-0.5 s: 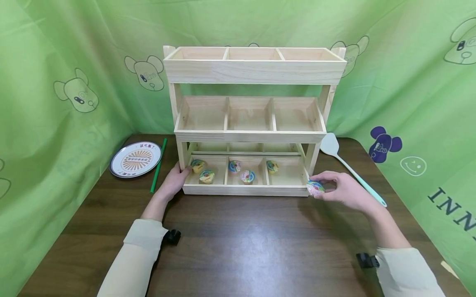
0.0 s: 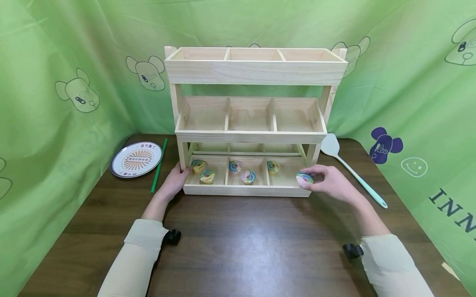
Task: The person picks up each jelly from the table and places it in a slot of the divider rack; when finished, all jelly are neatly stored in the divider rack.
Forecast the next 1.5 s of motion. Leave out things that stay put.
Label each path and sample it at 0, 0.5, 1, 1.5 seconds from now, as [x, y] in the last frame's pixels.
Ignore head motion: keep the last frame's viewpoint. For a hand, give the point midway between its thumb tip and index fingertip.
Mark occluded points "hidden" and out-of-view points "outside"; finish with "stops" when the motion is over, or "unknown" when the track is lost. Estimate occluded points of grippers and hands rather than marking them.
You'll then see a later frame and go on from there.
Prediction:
pink jelly cup: [304, 180] [297, 175] [291, 176] [287, 176]
right hand: [305, 180] [299, 176] [292, 176] [289, 177]

